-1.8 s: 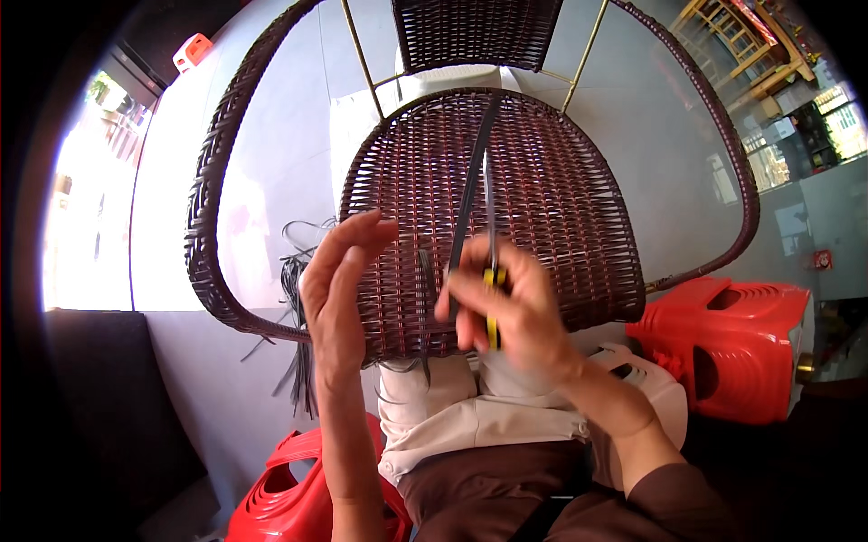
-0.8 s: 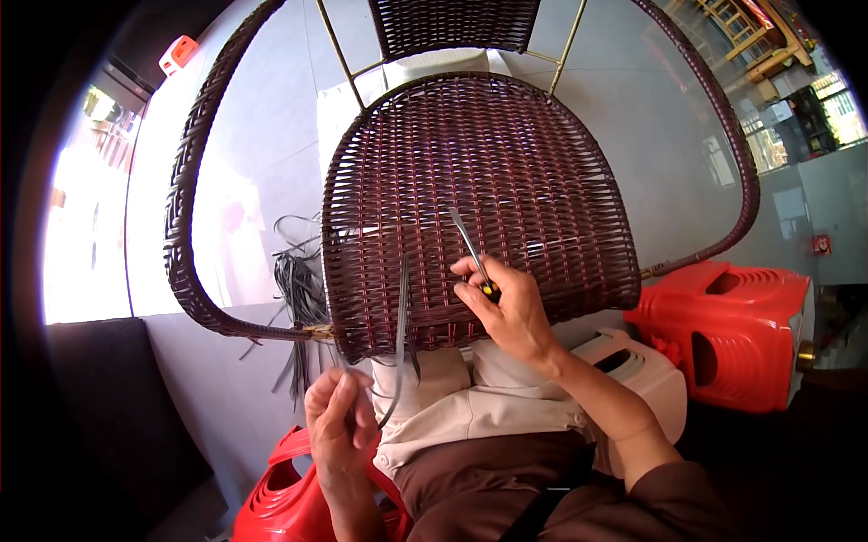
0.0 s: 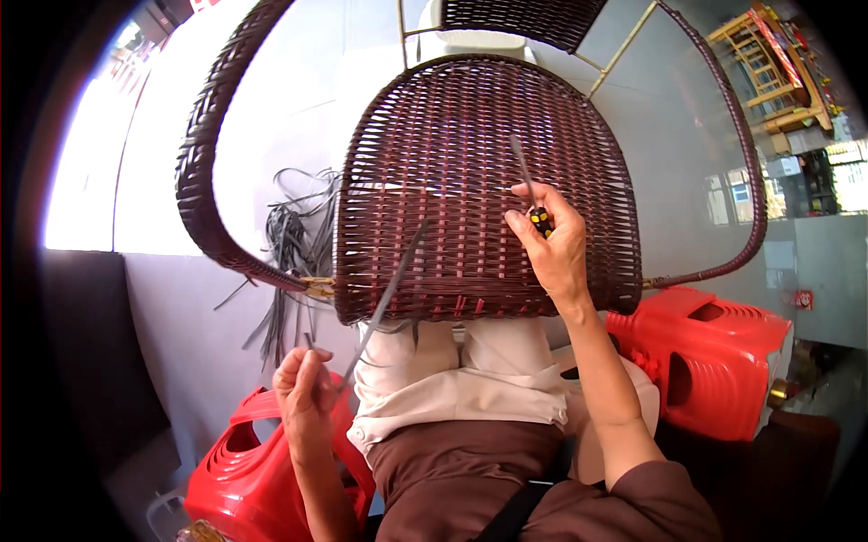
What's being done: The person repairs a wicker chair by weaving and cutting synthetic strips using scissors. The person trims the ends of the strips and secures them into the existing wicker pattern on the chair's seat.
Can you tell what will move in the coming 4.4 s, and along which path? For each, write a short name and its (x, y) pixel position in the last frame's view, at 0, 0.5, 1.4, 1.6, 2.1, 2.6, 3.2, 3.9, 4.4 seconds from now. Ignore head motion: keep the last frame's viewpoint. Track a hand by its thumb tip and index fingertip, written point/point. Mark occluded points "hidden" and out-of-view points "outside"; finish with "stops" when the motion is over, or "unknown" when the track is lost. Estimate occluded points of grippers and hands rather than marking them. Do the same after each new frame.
screwdriver with yellow and black handle: (532, 196) (554, 345) (536, 313) (481, 258) (396, 269) (432, 271) (477, 275) (448, 251) (442, 255)
dark synthetic wicker strip: (378, 314) (381, 305) (376, 306) (374, 301) (383, 308) (396, 323) (408, 336) (413, 327) (416, 327)
left hand: (308, 354)/(322, 359) (299, 339)/(313, 341) (291, 345)/(305, 344) (285, 353)/(299, 350) (246, 347)/(271, 349) (421, 215)/(429, 230) (411, 233)/(419, 255) stops
right hand: (514, 217)/(520, 197) (554, 358)/(562, 328) (527, 331)/(538, 308) (479, 274)/(483, 259) (422, 264)/(414, 250) (419, 314)/(413, 285) (487, 291)/(485, 255) (453, 276)/(448, 252) (451, 291)/(448, 255)

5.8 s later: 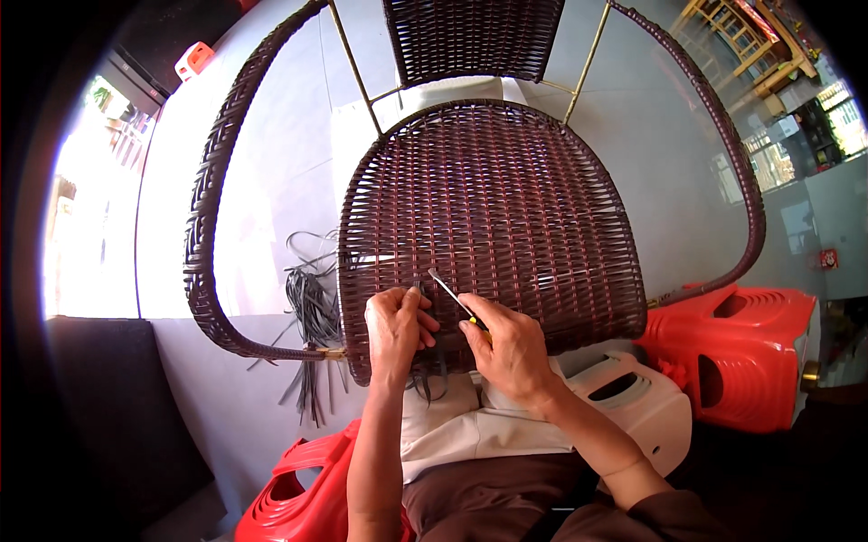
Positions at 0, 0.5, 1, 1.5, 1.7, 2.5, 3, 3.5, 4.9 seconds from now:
screwdriver with yellow and black handle: (465, 309) (455, 307) (449, 303) (448, 304) (449, 302) (460, 296) (450, 297) (447, 294) (449, 285)
dark synthetic wicker strip: (439, 366) (439, 364) (443, 349) (445, 346) (448, 339) (451, 334) (451, 332) (442, 303) (440, 299)
right hand: (465, 324)/(463, 295) (455, 318)/(451, 295) (454, 329)/(454, 299) (454, 328)/(453, 300) (455, 328)/(453, 300) (461, 303)/(459, 287) (455, 315)/(453, 286) (453, 316)/(454, 288) (455, 303)/(452, 278)

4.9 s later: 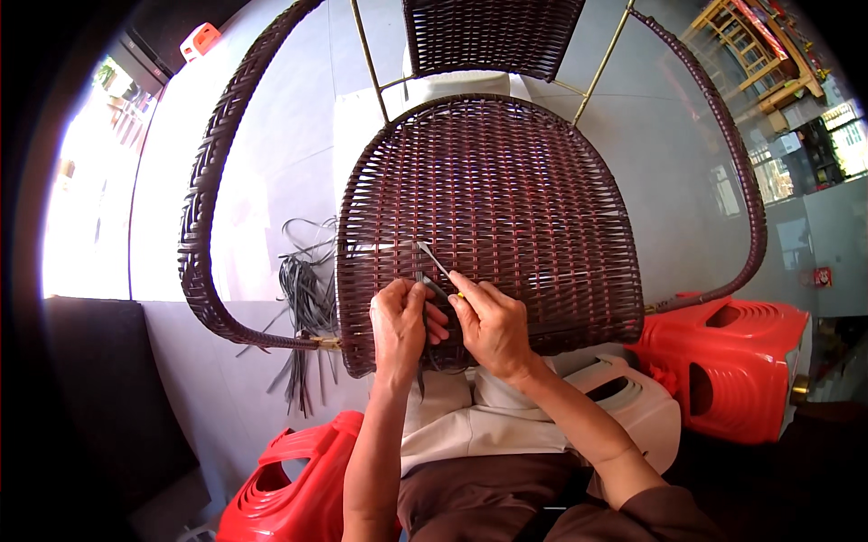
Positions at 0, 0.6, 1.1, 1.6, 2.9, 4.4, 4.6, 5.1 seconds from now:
left hand: (421, 282)/(434, 298) (419, 269)/(429, 291) (420, 288)/(430, 303) (422, 286)/(430, 301) (420, 294)/(428, 309) (413, 283)/(425, 299) (413, 279)/(426, 294) (403, 268)/(401, 268)
right hand: (457, 298)/(455, 272) (453, 299)/(456, 273) (452, 300)/(455, 274) (453, 300)/(455, 273) (457, 272)/(459, 269) (455, 280)/(455, 262) stops

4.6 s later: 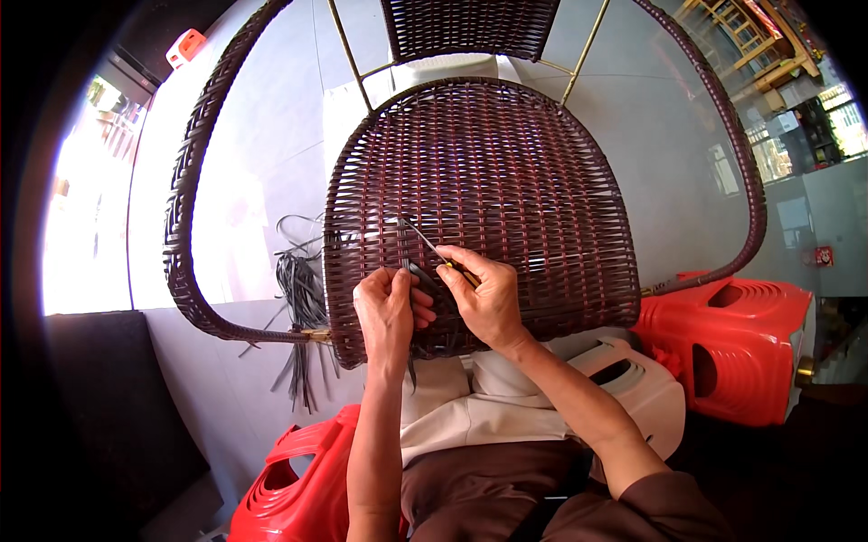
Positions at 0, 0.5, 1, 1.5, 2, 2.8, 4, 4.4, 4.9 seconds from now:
screwdriver with yellow and black handle: (443, 257) (444, 256) (445, 258) (445, 258) (442, 258) (442, 258) (434, 198) (424, 201) (411, 203)
left hand: (403, 269)/(416, 284) (390, 259)/(389, 258) (395, 261)/(397, 232) (402, 278)/(401, 294) (405, 273)/(415, 287) (403, 269)/(414, 282) (408, 261)/(417, 283) (409, 261)/(417, 280) (399, 286)/(406, 291)
right hand: (444, 269)/(443, 251) (443, 270)/(442, 251) (444, 269)/(442, 250) (444, 268)/(443, 249) (443, 267)/(442, 248) (443, 268)/(443, 249) (425, 215)/(432, 204) (409, 215)/(404, 210) (410, 208)/(416, 204)

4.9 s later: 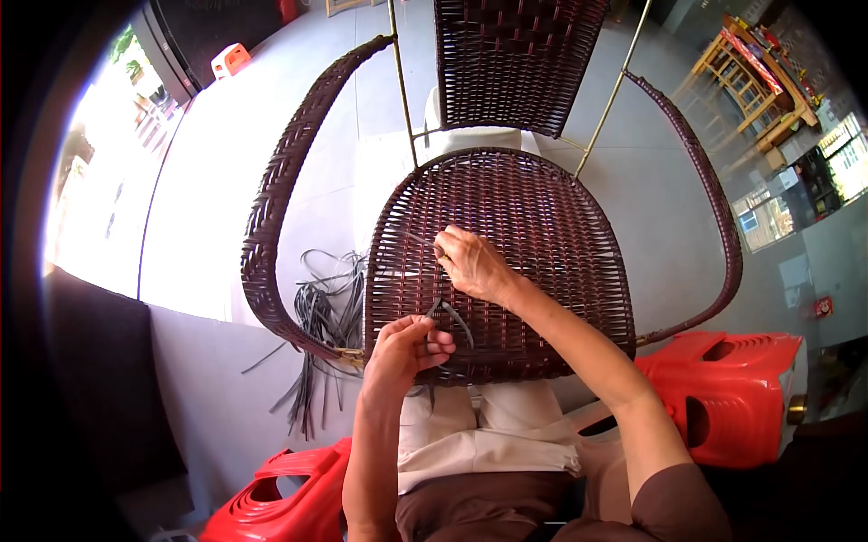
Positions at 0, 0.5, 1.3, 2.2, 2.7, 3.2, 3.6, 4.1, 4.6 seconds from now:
screwdriver with yellow and black handle: (439, 252) (437, 229) (493, 204) (464, 199) (437, 231) (423, 197) (418, 176) (417, 163) (411, 153)
dark synthetic wicker strip: (446, 308) (433, 300) (436, 261) (433, 266) (435, 273) (435, 251) (435, 243) (433, 240) (431, 232)
left hand: (424, 321)/(429, 326) (393, 317)/(408, 333) (424, 310)/(428, 316) (422, 314)/(427, 317) (426, 314)/(428, 320) (427, 301)/(420, 309) (429, 301)/(420, 302) (426, 289)/(414, 290) (418, 295)/(414, 287)
right hand: (438, 256)/(443, 254) (440, 242)/(436, 236) (471, 222)/(473, 223) (442, 204)/(435, 199) (446, 250)/(445, 242) (446, 213)/(447, 201) (441, 199)/(440, 184) (443, 168)/(442, 161) (436, 162)/(438, 156)

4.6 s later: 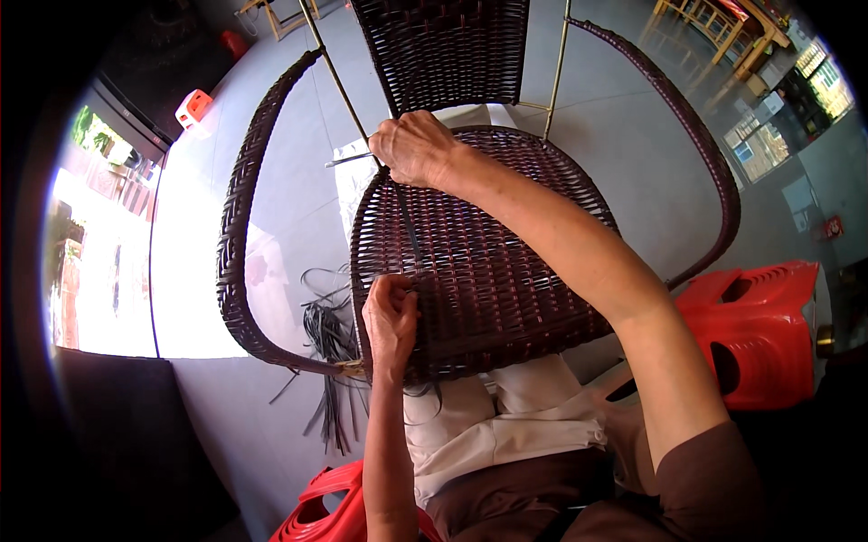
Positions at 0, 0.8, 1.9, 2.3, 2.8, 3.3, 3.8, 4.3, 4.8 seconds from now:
screwdriver with yellow and black handle: (372, 154) (381, 152) (433, 212) (435, 216) (432, 224) (433, 162) (478, 74) (541, 261) (573, 271)
dark synthetic wicker strip: (408, 228) (394, 214) (402, 214) (427, 260) (447, 212) (423, 227) (412, 218) stops
left hand: (411, 292)/(406, 285) (407, 247)/(405, 257) (393, 194)/(394, 204) (381, 309)/(379, 301) (445, 399)/(440, 398) (435, 460)/(443, 462) (443, 439)/(452, 443) (447, 443)/(455, 447) (440, 445)/(448, 449)
right hand: (399, 156)/(399, 150) (403, 148)/(404, 149) (426, 246)/(427, 240) (424, 247)/(430, 243) (422, 249)/(428, 246) (420, 188)/(427, 186) (460, 106)/(473, 108) (549, 275)/(533, 246) (417, 217)/(441, 227)

